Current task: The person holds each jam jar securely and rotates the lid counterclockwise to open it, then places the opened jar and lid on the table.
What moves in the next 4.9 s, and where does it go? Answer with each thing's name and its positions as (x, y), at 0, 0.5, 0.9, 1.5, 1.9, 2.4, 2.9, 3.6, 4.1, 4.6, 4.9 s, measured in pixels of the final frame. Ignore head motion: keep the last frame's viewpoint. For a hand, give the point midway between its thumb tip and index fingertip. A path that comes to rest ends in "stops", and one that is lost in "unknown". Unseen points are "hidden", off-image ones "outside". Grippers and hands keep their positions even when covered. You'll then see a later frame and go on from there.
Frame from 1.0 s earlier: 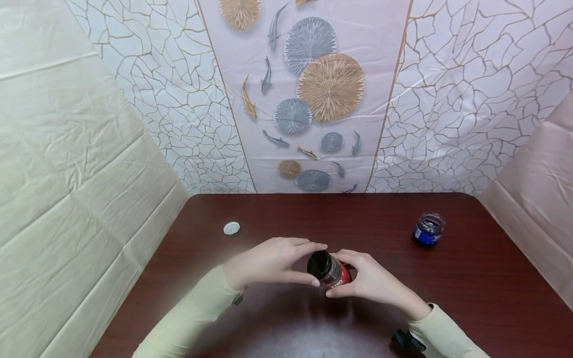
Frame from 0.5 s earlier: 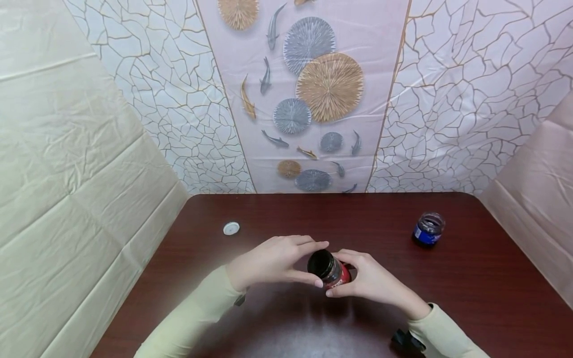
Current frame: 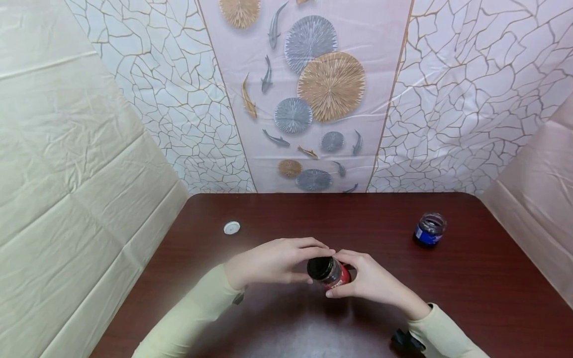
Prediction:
glass jam jar with red label: (337, 273) (336, 274) (335, 273) (339, 268) (357, 261) (387, 251) (401, 246) (407, 245) (407, 247) stops
black jar lid with white inside: (321, 266) (319, 264) (314, 257) (312, 253) stops
left hand: (328, 266) (327, 265) (322, 258) (321, 255) stops
right hand: (328, 276) (329, 275) (329, 275) (334, 271) (353, 263) (384, 252) (400, 247) (404, 247) (406, 250) stops

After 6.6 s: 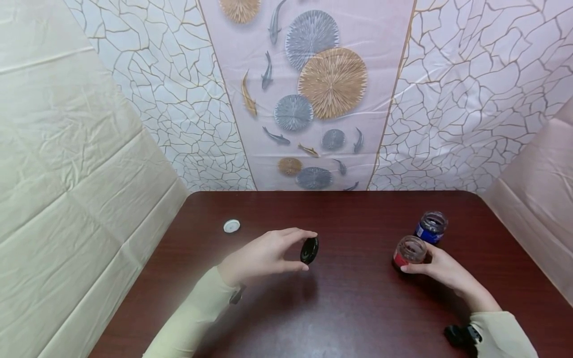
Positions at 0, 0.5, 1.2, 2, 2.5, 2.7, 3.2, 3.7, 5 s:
black jar lid with white inside: (309, 250) (308, 246) (298, 232) (272, 214) (263, 209) (259, 207) (246, 203) (229, 203) (218, 223)
left hand: (317, 251) (316, 247) (306, 232) (281, 216) (272, 210) (268, 208) (254, 204) (236, 203) (226, 223)

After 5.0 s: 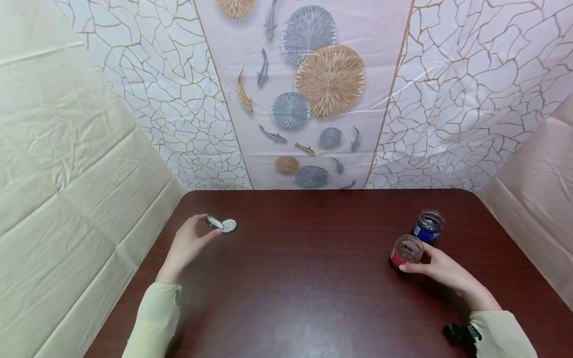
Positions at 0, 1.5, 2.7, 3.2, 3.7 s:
black jar lid with white inside: (214, 223) (218, 235) (216, 242) stops
left hand: (222, 223) (226, 234) (224, 244) (223, 248) (222, 249)

